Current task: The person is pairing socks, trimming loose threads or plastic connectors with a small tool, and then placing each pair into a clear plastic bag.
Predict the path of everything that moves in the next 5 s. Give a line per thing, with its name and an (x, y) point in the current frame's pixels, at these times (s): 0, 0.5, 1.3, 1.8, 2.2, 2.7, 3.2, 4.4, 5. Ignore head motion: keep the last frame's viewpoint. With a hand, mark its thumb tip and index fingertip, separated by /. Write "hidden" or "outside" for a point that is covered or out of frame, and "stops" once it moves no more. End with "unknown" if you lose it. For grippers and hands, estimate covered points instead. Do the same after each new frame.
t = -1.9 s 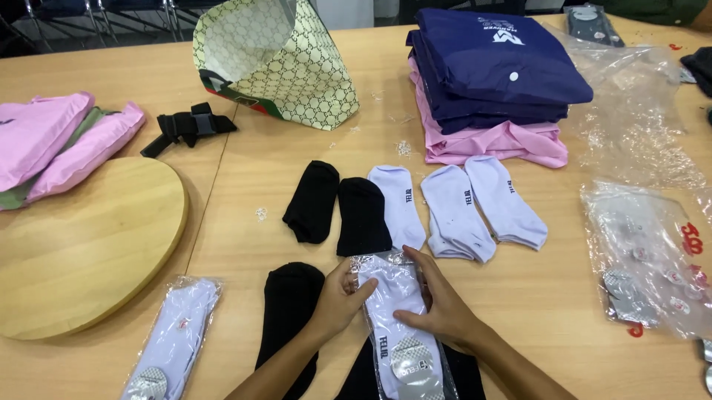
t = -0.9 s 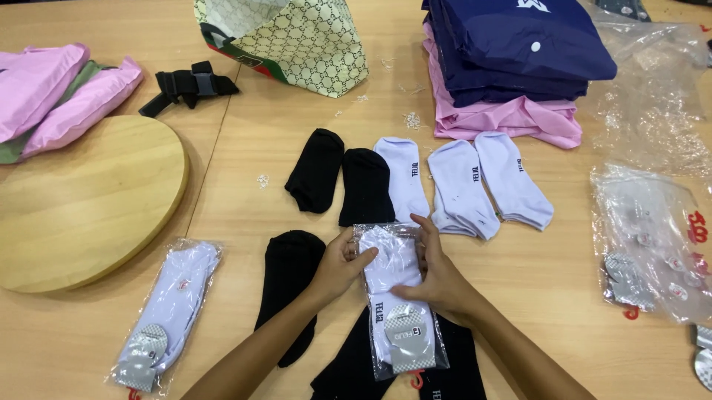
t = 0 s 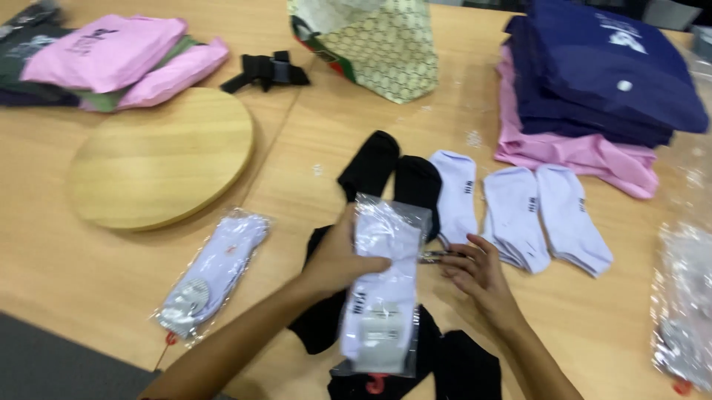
white socks in clear plastic bag: (384, 283) (210, 266) (221, 272) (215, 268) (215, 268) (215, 268) (215, 268) (183, 256) (203, 284)
stack of plain black socks: (384, 372) (384, 372) (384, 372) (403, 340) (396, 293) (393, 301) stops
black ankle sock with logo: (467, 369) (467, 369) (467, 369) (471, 387) (465, 353) (449, 307) (516, 314) (476, 306) (468, 306)
black ankle sock with logo: hidden hidden hidden hidden (461, 370) (430, 346) (419, 349) stops
left hand: (388, 263)/(371, 212) (221, 248)/(204, 220) (234, 276)/(216, 227) (370, 387)/(398, 375) (410, 388)/(406, 300) (435, 307)/(444, 300) (416, 305)/(409, 264) (160, 219)/(168, 217) (200, 239)/(183, 250)
right hand: (454, 277)/(467, 238) (454, 276)/(450, 254) (451, 275)/(448, 255) outside/(452, 354) (462, 323)/(464, 303) (473, 262)/(473, 253) (528, 287)/(515, 268) (482, 286)/(470, 276) (471, 288)/(459, 277)

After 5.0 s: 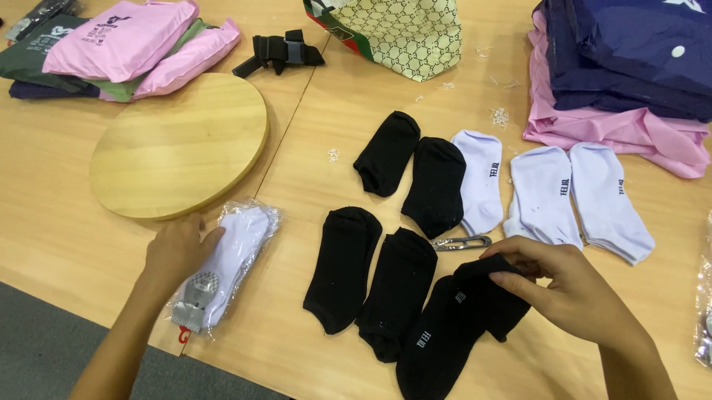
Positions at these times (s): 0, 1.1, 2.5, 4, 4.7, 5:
white socks in clear plastic bag: (222, 270) (226, 254) stops
black ankle sock with logo: (492, 294) (433, 267) (506, 264) (485, 303) (480, 305) (478, 305)
small metal thread snips: (462, 242) (476, 239) (621, 236) (529, 257) (516, 263) (515, 265)
left hand: (218, 226)/(202, 237) (432, 261)/(425, 223) (513, 225)/(516, 216) (505, 256)/(505, 265) (502, 261)/(503, 267) (502, 265)/(502, 270)
right hand: (495, 276)/(482, 264) (480, 247)/(480, 240) (557, 230)/(550, 240) (530, 263)/(518, 270) (520, 264)/(507, 275) (517, 265)/(507, 278)

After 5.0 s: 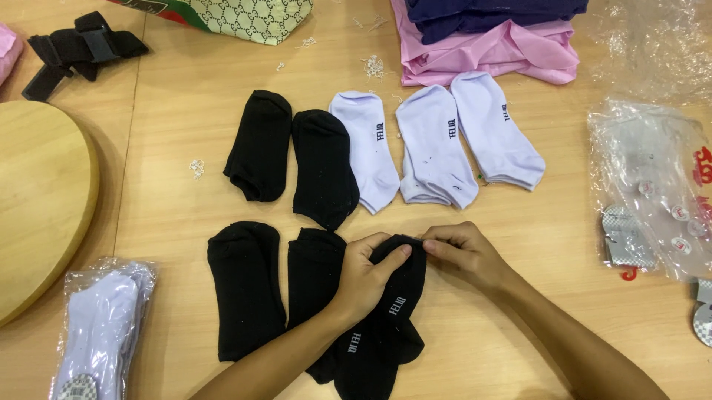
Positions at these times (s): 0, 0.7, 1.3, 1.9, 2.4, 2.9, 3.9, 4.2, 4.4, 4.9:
black ankle sock with logo: (398, 294) (398, 295) (401, 294) (424, 269) (416, 289) (406, 286) stops
small metal thread snips: (423, 239) (421, 235) (435, 242) (470, 202) (452, 226) (446, 232) (420, 229) (418, 233) stops
left hand: (409, 246)/(410, 251) (414, 248)/(414, 255) (416, 252)/(415, 246) (400, 243)/(410, 252) (420, 262)/(424, 242) (404, 244)/(406, 246) (403, 239)/(398, 232) (408, 244)/(395, 227) (411, 248)/(395, 225) (416, 257)/(397, 218)
right hand: (423, 241)/(417, 257) (424, 241)/(415, 252) (419, 254)/(417, 235) (451, 211)/(451, 214) (437, 222)/(440, 234) (424, 239)/(426, 223) (429, 229)/(423, 246) (427, 231)/(426, 254) (424, 233)/(423, 255) (422, 236)/(426, 258)

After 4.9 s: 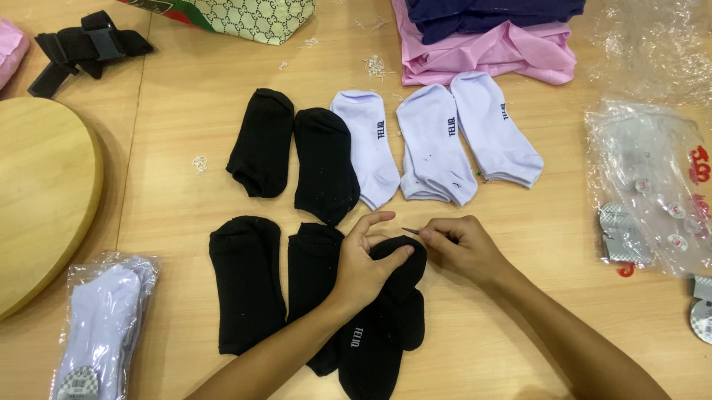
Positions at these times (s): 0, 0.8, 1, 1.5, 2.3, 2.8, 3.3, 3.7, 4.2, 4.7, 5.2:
black ankle sock with logo: (400, 283) (399, 291) (399, 291) (410, 285) (405, 269) (403, 269) (388, 267) (369, 272) stops
small metal thread snips: (416, 231) (409, 243) (409, 242) (452, 214) (422, 235) (419, 232) (392, 228) (382, 234) (386, 238) (383, 241) (381, 240)
left hand: (415, 252)/(397, 215) (413, 262)/(395, 210) (412, 261)/(394, 210) (413, 252)/(408, 237) (402, 241)/(409, 244) (404, 241)/(412, 244) (387, 237)/(392, 239) (368, 244)/(375, 245) (372, 247)/(380, 248) stops
right hand: (421, 232)/(425, 254) (414, 241)/(422, 259) (416, 242)/(422, 257) (427, 220)/(429, 220) (424, 237)/(424, 242) (425, 235)/(422, 236) (398, 231)/(400, 233) (384, 237)/(387, 241) (384, 245)/(386, 245) stops

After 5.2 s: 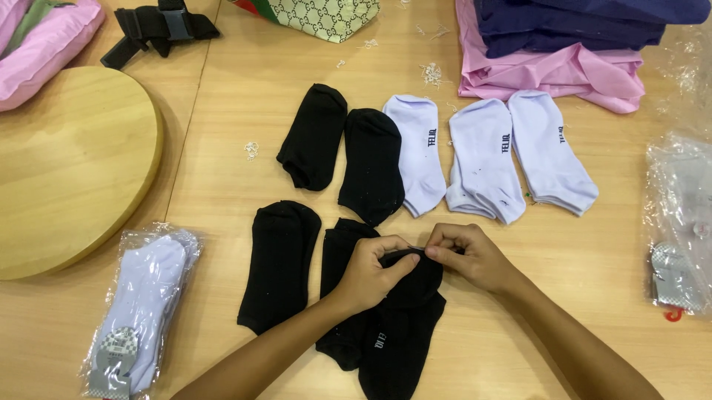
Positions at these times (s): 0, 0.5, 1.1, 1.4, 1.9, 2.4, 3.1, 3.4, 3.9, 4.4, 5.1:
small metal thread snips: (423, 248) (429, 232) (430, 226) (427, 240) (428, 239) (424, 243) (423, 247) (437, 236) (449, 216) (424, 232) (432, 239)
left hand: (415, 256)/(421, 259) (409, 251)/(416, 253) (415, 243)/(423, 245) (414, 245)/(422, 246) (416, 247)/(423, 249) (418, 250)/(423, 254) (419, 251)/(424, 254) (423, 249)/(429, 249) (414, 239)/(421, 245) stops
right hand: (426, 252)/(427, 257) (435, 240)/(430, 239) (439, 232)/(432, 236) (431, 243)/(429, 247) (430, 242)/(429, 248) (427, 246)/(428, 249) (426, 250)/(427, 254) (428, 250)/(427, 237) (453, 229)/(445, 223) (433, 233)/(425, 241) (428, 239)/(426, 245)

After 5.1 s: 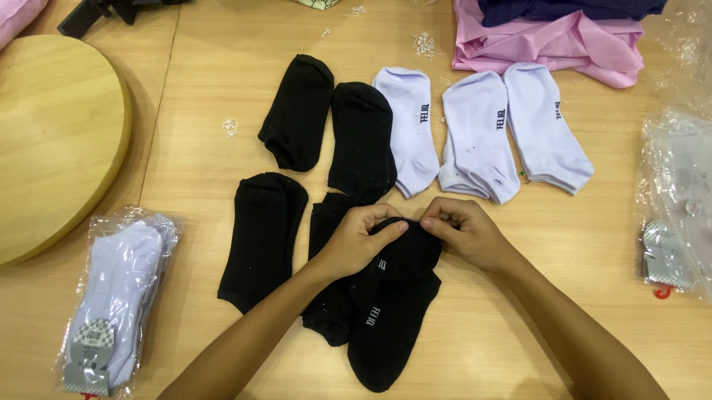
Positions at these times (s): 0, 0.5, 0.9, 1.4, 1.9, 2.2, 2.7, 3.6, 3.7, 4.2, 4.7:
black ankle sock with logo: (403, 253) (403, 253) (404, 254) (406, 259) (408, 252) (411, 254) (410, 255) (417, 236) (416, 214) (391, 227) (389, 225)
small metal thread snips: (424, 221) (415, 218) (415, 219) (420, 228) (445, 217) (434, 209) (442, 203) (456, 193) (456, 189) (439, 221) (427, 202)
left hand: (407, 223)/(411, 229) (408, 225)/(412, 231) (410, 228)/(413, 233) (415, 234)/(420, 237) (411, 232)/(415, 218) (410, 236)/(414, 227) (409, 235)/(415, 228) (356, 187)/(399, 201) (319, 173)/(386, 195) (391, 227)/(387, 190) (395, 215)/(387, 190)
right hand: (420, 222)/(418, 228) (422, 221)/(420, 230) (419, 223)/(417, 226) (418, 228)/(415, 230) (423, 224)/(425, 210) (442, 215)/(433, 212) (431, 221)/(427, 225) (440, 207)/(445, 201) (442, 201)/(445, 199) (418, 233)/(424, 224) (438, 203)/(423, 207)

